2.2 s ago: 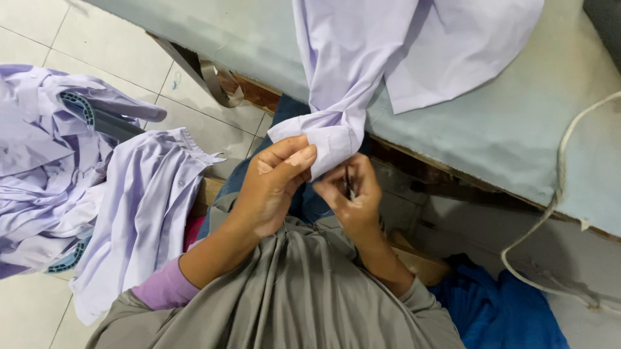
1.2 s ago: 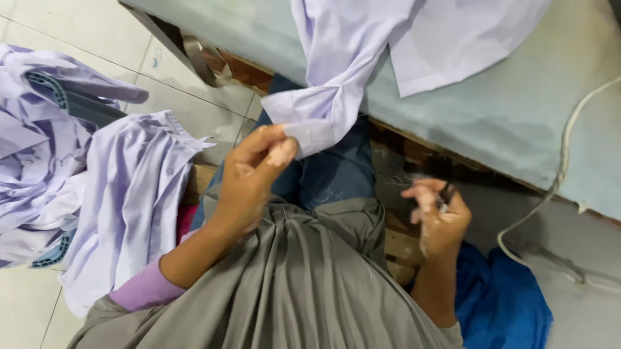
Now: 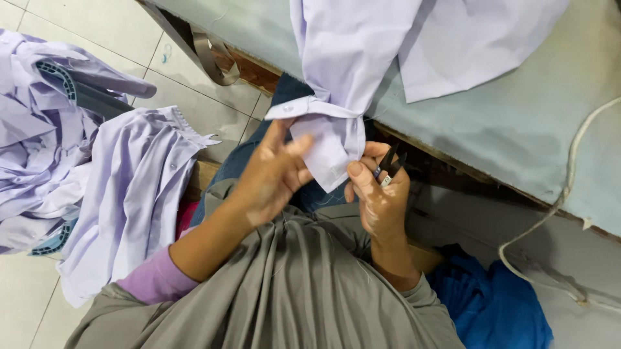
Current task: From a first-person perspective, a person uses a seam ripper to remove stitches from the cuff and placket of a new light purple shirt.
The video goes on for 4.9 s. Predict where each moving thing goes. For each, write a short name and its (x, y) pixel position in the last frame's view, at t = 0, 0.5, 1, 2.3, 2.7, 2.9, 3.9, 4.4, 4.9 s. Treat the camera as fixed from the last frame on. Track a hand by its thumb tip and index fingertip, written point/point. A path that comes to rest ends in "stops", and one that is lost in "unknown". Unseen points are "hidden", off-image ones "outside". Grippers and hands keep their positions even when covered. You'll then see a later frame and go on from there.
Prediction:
light purple shirt: (378, 39) (377, 42) (385, 45) (381, 48) (385, 49) (385, 50) (385, 45) stops
black thread snips: (389, 166) (368, 200) (394, 196) (370, 196) (373, 195) (374, 199) (401, 178) (367, 180) (374, 185)
left hand: (312, 142)/(308, 109) (325, 169)/(293, 110) (331, 181)/(321, 129) (333, 183)/(334, 140) (331, 183)/(337, 141) (330, 182)/(336, 139) (345, 204)/(342, 147) (340, 205)/(340, 149) (345, 203)/(343, 147)
right hand: (355, 170)/(364, 156) (332, 191)/(345, 183) (359, 204)/(358, 210) (354, 201)/(363, 201) (360, 200)/(364, 204) (360, 203)/(368, 204) (375, 183)/(373, 196) (361, 188)/(357, 188) (363, 190)/(361, 195)

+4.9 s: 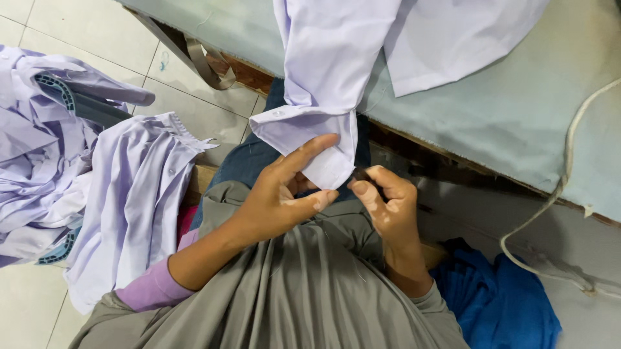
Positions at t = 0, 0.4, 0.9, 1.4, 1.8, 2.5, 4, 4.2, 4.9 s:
light purple shirt: (369, 39) (367, 40) (372, 36) (371, 27) (372, 20) (373, 17) (373, 7) (372, 5) (386, 11)
black thread snips: (367, 180) (372, 164) (397, 162) (383, 158) (390, 143) (384, 202) (373, 134) (372, 130) (382, 129)
left hand: (336, 199)/(332, 143) (338, 204)/(350, 164) (324, 185)/(302, 136) (272, 132)/(286, 130) (266, 133)/(282, 137) (279, 137)/(289, 133) (315, 179)/(338, 168) (317, 179)/(340, 168) (336, 202)/(353, 189)
right hand: (356, 185)/(355, 191) (350, 165)/(351, 171) (373, 169)/(374, 169) (366, 157)/(348, 144) (368, 142)/(357, 137) (353, 210)/(345, 202) (362, 140)/(372, 131) (357, 134)/(366, 128) (366, 125)/(369, 135)

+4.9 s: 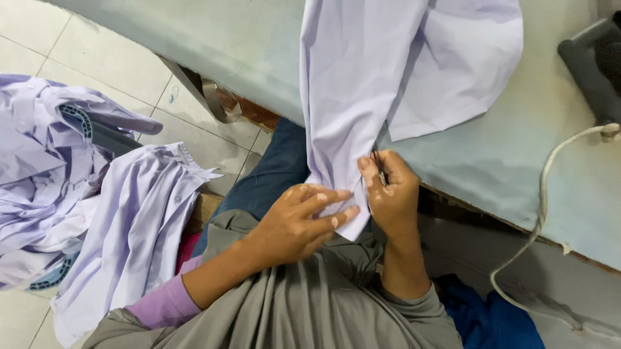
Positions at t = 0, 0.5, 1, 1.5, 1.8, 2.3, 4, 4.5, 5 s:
light purple shirt: (383, 73) (379, 81) (374, 29) (365, 13) (364, 6) (367, 4) outside (152, 35) outside
black thread snips: (379, 167) (432, 177) (537, 94) (569, 94) (588, 93) (377, 202) hidden hidden (602, 180)
left hand: (340, 231)/(355, 219) (340, 214)/(343, 201) (350, 249)/(361, 241) (344, 233)/(358, 217) (260, 91)/(258, 69) outside unknown
right hand: (366, 163)/(367, 172) (380, 214)/(377, 212) (529, 103)/(537, 94) (590, 85)/(611, 53) (564, 102)/(570, 96) (364, 207)/(373, 196) (246, 85)/(246, 45) unknown

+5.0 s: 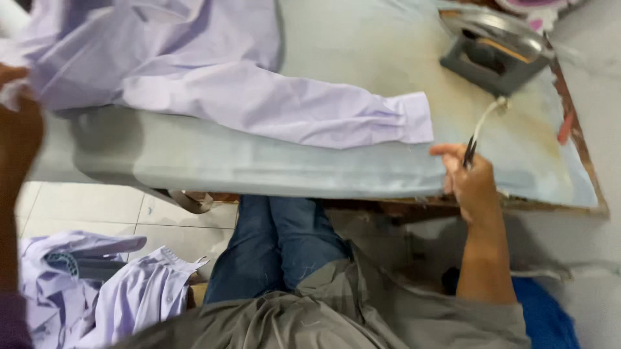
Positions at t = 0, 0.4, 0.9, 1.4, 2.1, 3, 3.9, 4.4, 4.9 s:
light purple shirt: (184, 63) (204, 64) (282, 147) (269, 174) (256, 175) (252, 174) (248, 178) (253, 181) (250, 184)
black thread snips: (470, 153) (446, 123) (335, 210) (329, 239) (323, 235) (303, 246) (296, 243) (348, 208) hidden
left hand: (24, 88)/(31, 80) (269, 127)/(272, 125) (280, 217)/(278, 218) (278, 249)/(272, 232) (279, 260)/(275, 243) (257, 250)/(265, 249) (264, 257)/(273, 258) (230, 240)/(242, 243) (215, 240)/(230, 242)
right hand: (448, 162)/(434, 159) (425, 132)/(429, 133) (303, 214)/(318, 230) (298, 249)/(297, 239) (300, 242)/(301, 241) (294, 256)/(297, 234) (276, 254)/(280, 233) (332, 212)/(325, 215) (342, 248)/(351, 268)

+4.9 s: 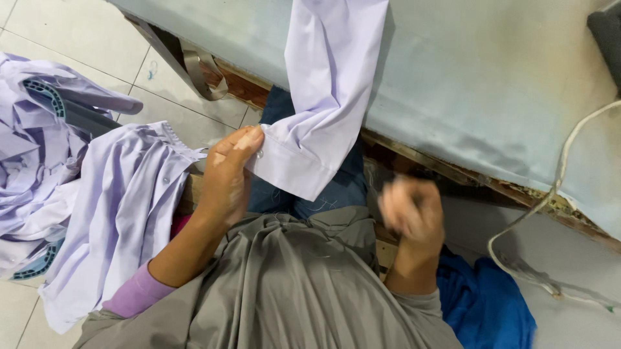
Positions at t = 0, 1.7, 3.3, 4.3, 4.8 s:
light purple shirt: (330, 82) (333, 76) (334, 85) (341, 109) (344, 106)
black thread snips: hidden (293, 170) (413, 167) (335, 194) (351, 196)
left hand: (259, 138)/(274, 146) (278, 172)/(281, 171) outside (316, 188)/(317, 180) (311, 186)/(314, 176)
right hand: (408, 202)/(400, 224) (309, 180)/(296, 166) (396, 173)/(398, 144) (323, 193)/(330, 194) (342, 204)/(352, 192)

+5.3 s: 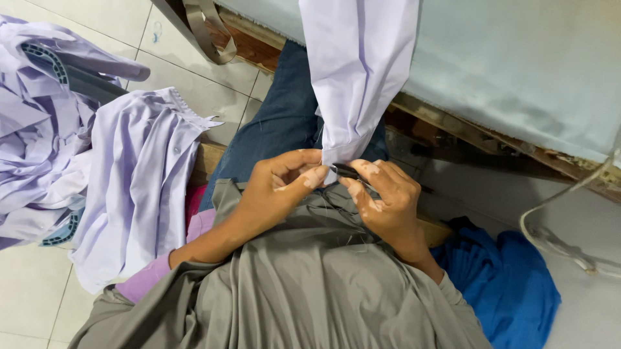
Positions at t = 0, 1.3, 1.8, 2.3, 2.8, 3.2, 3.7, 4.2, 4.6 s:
black thread snips: (349, 174) (367, 177) (373, 185) (349, 164) (350, 166) (361, 163) (343, 186) (369, 184) (374, 201)
left hand: (322, 177)/(328, 159) (332, 190)/(338, 164) (326, 179)/(328, 151) (321, 184)/(321, 158) (323, 186)/(328, 167) (327, 193)/(333, 170) (323, 170)/(337, 170) (332, 174)/(337, 168) (326, 171)/(331, 164)
right hand: (343, 182)/(350, 170) (338, 179)/(354, 163) (346, 196)/(355, 182) (342, 172)/(355, 162) (342, 178)/(351, 165) (343, 173)/(355, 160) (343, 182)/(338, 178) (351, 179)/(351, 182) (348, 217)/(353, 198)

